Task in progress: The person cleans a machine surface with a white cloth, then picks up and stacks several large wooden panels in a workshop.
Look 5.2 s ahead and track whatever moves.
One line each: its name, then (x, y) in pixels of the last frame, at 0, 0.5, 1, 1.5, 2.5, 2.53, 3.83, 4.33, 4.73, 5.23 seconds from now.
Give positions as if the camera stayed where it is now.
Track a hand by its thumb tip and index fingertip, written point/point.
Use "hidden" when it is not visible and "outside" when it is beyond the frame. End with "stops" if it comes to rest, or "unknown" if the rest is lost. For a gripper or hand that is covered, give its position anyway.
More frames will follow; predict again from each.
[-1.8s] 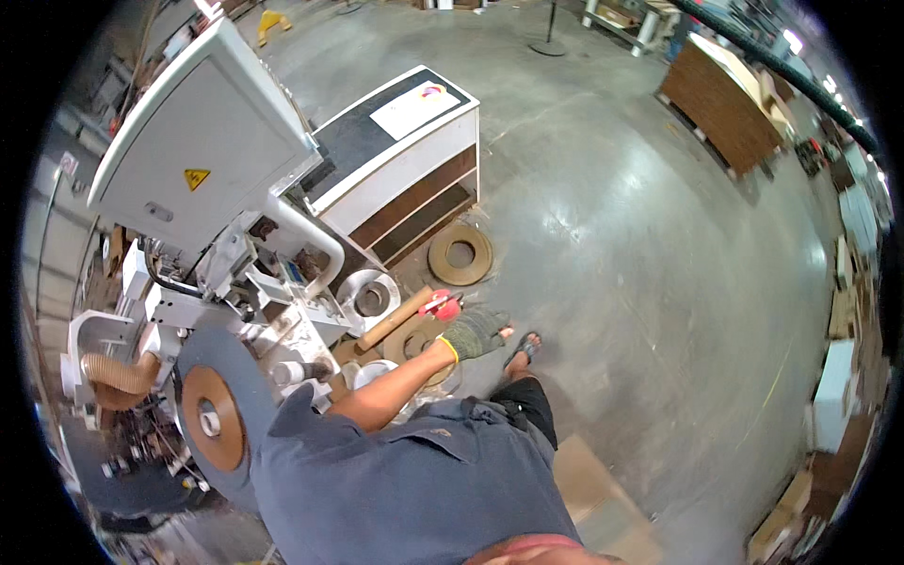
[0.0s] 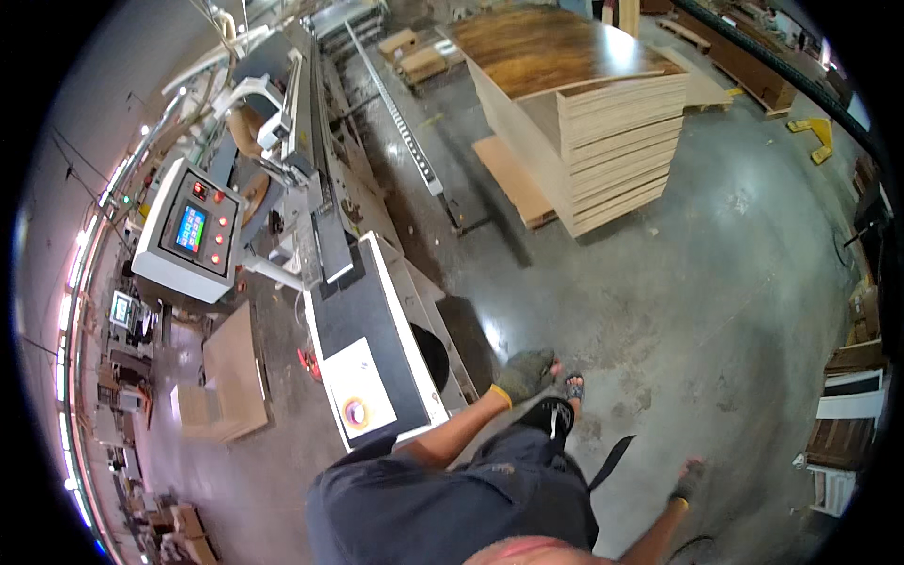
large brown wood-grain panel: (554, 49) (554, 49) (555, 59) (530, 71) (513, 157) (512, 165) (457, 236) (448, 230) (437, 228) (440, 225)
left hand: (562, 365)/(558, 359) (580, 254)/(574, 254) (575, 196)/(567, 201) (517, 117)/(524, 123) (451, 368)/(465, 368) (453, 377)/(468, 376) (540, 483)/(555, 479) (547, 463)/(567, 472) (539, 463)/(565, 469) (536, 456)/(563, 478)
right hand: (696, 472)/(698, 465) (642, 233)/(645, 225) (655, 67)/(666, 63) (623, 108)/(625, 100) (612, 114)/(597, 132) (612, 114)/(596, 131) (503, 146)/(500, 174) (507, 174)/(529, 191) (514, 177)/(538, 195) (509, 170)/(526, 190)

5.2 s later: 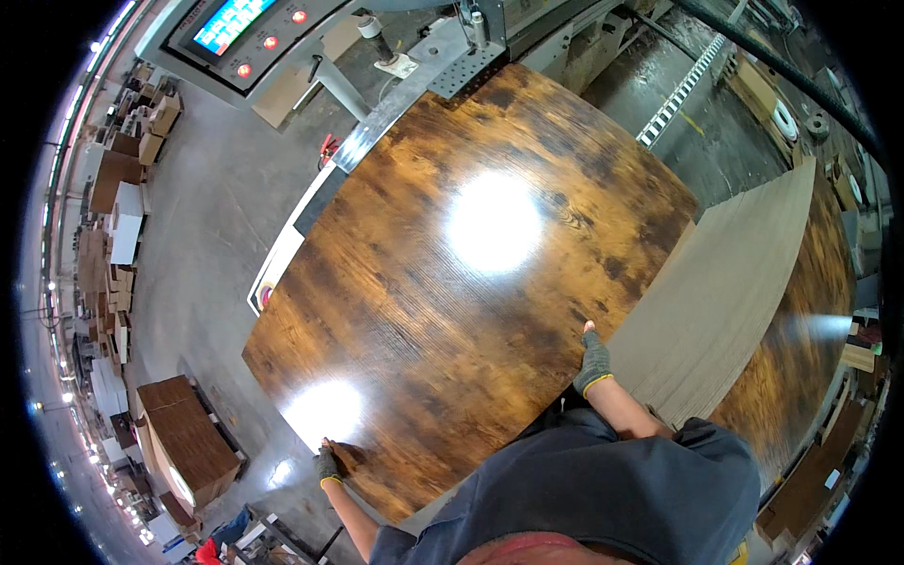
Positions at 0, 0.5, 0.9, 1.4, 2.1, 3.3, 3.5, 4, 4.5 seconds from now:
large brown wood-grain panel: (463, 282) (443, 313) (417, 341) (367, 364) (458, 302) (566, 299) stops
large brown wood-grain panel: (798, 332) (798, 332) (798, 332) (798, 332) (798, 332) (798, 332) (798, 332) (768, 381) (746, 352)
left hand: (323, 436)/(325, 453) (326, 425)/(331, 438) (338, 410)/(347, 419) (366, 396)/(373, 400) (398, 403)/(398, 403) (406, 388)/(405, 387) (398, 385)/(395, 383) (397, 400)/(391, 395) (501, 492)/(504, 475)
right hand: (590, 320)/(577, 337) (594, 310)/(587, 313) (602, 321)/(598, 320) (462, 453)/(447, 465) (479, 407)/(482, 402) (602, 402)/(643, 396) (673, 488)/(696, 491) (639, 507)/(661, 508) (660, 522)/(672, 518)

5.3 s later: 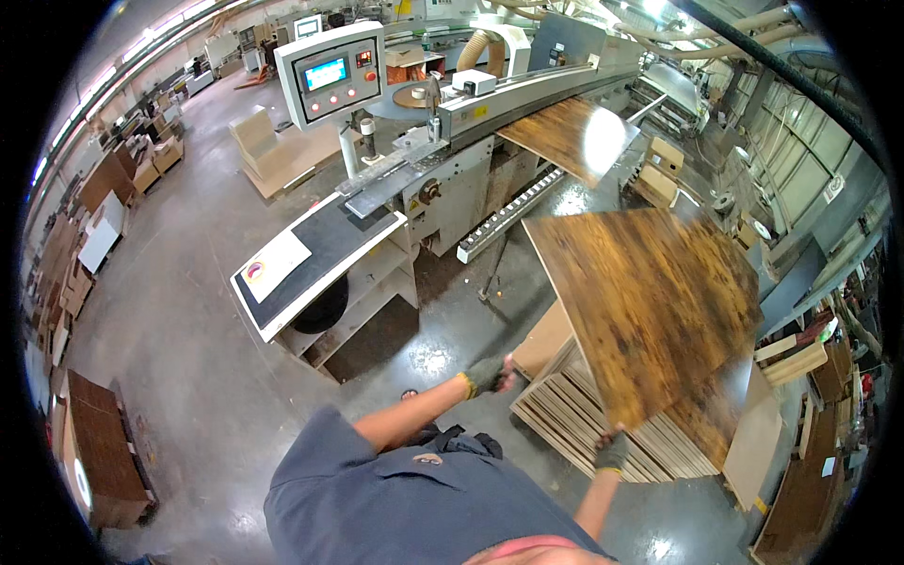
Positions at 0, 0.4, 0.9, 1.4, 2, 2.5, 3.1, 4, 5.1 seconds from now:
large brown wood-grain panel: (650, 297) (635, 302) (597, 303) (560, 319) (476, 320) (371, 322) (350, 306) (385, 288) (400, 271)
left hand: (509, 353)/(510, 370) (533, 337)/(529, 347) (466, 312)/(474, 321) (396, 278)/(388, 286) (304, 307)/(301, 324) (216, 365)/(227, 377) (215, 402)/(228, 418) (249, 418)/(245, 435) (252, 411)/(247, 432)
right hand: (625, 425)/(616, 433) (581, 399)/(560, 394) (586, 406)/(579, 403) (619, 431)/(601, 419) (640, 421)/(617, 397) (548, 347)/(521, 334) (506, 296)/(485, 296) (503, 311)/(496, 322) (507, 288)/(511, 313)

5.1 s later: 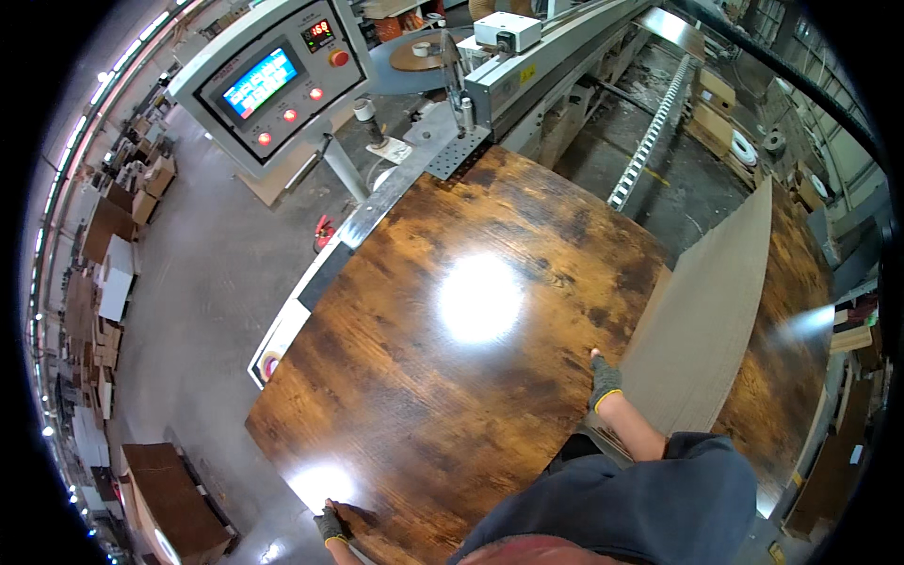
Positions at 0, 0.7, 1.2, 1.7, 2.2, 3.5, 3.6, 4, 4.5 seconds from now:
large brown wood-grain panel: (459, 339) (476, 318) (477, 318) (495, 311) (551, 247) (681, 113) stops
large brown wood-grain panel: (780, 332) (780, 332) (780, 332) (780, 332) (780, 332) (780, 332) (780, 332) (750, 366) (739, 391)
left hand: (325, 499)/(323, 511) (356, 451)/(351, 467) (396, 425)/(396, 427) (423, 412)/(415, 407) (422, 431)/(416, 434) (440, 434)/(433, 419) (428, 434)/(420, 418) (449, 437)/(441, 421) (585, 454)/(586, 465)
right hand: (596, 346)/(596, 361) (618, 292)/(620, 304) (602, 396)/(572, 397) (509, 447)/(502, 445) (534, 401)/(535, 403) (738, 461)/(749, 461) (728, 458)/(741, 457) (734, 458)/(750, 453) (686, 459)/(710, 453)

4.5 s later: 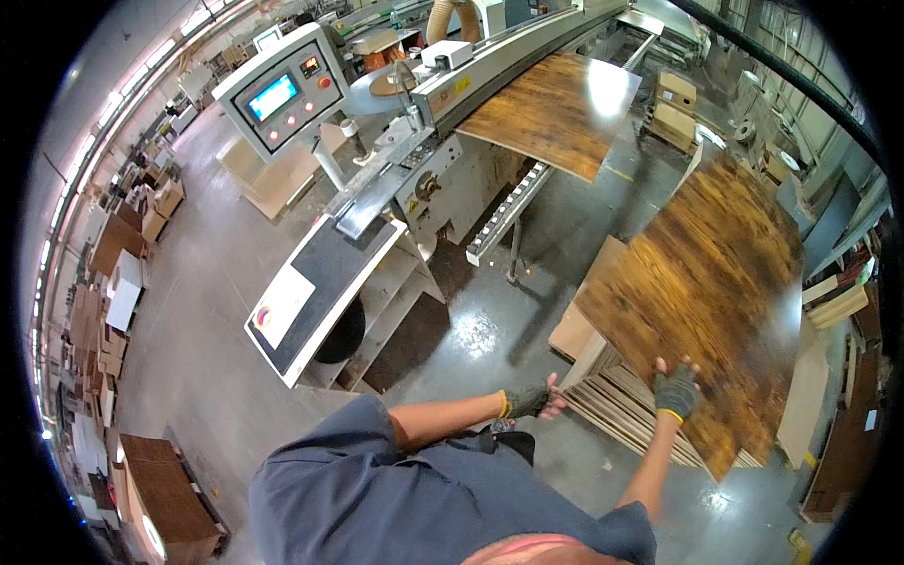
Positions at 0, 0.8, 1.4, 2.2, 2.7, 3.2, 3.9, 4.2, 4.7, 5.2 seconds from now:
large brown wood-grain panel: (706, 297) (681, 300) (605, 297) (584, 305) (509, 336) (393, 369) (353, 363) (368, 352) (381, 327) (377, 326)
left hand: (555, 375)/(561, 395) (610, 354)/(609, 364) (452, 292)/(455, 303) (407, 300)/(407, 310) (319, 343)/(327, 351) (248, 422)/(259, 423) (246, 466)/(260, 465) (265, 458)/(275, 468) (276, 463)/(280, 471) (275, 463)/(278, 483)
right hand: (663, 364)/(691, 359) (668, 441)/(665, 440) (516, 421)/(485, 411) (696, 401)/(685, 395) (653, 421)/(633, 405) (548, 415)/(533, 397) (480, 351)/(476, 347) (485, 339)/(492, 344) (483, 339)/(495, 357) (486, 336)/(492, 350)

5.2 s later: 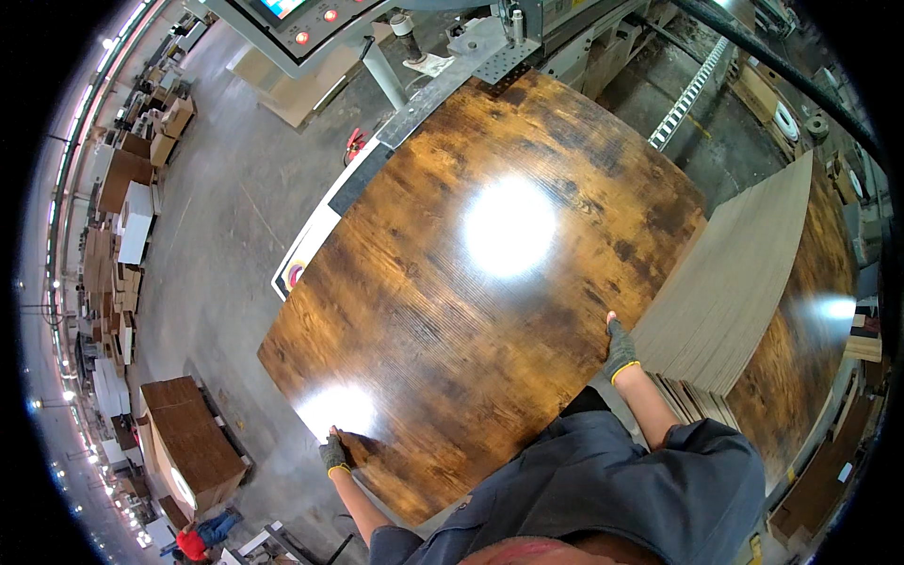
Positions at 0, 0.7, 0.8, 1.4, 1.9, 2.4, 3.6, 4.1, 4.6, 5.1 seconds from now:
large brown wood-grain panel: (477, 275) (472, 304) (460, 312) (453, 343) (460, 345) (520, 272) (599, 198) (560, 195) stops
left hand: (332, 425)/(332, 443) (338, 398)/(342, 415) (331, 408)/(339, 417) (341, 389)/(353, 392) (374, 366)/(375, 367) (396, 344)/(404, 356) (424, 369)/(428, 380) (406, 364)/(408, 362) (410, 386)/(407, 383) (407, 389)/(405, 387)
right hand: (613, 311)/(604, 319) (622, 306)/(623, 309) (612, 304)/(611, 307) (599, 340)/(595, 340) (479, 442)/(474, 441) (503, 391)/(513, 390) (606, 311)/(607, 315) (660, 405)/(687, 411) (649, 514)/(665, 523) (679, 522)/(689, 526)

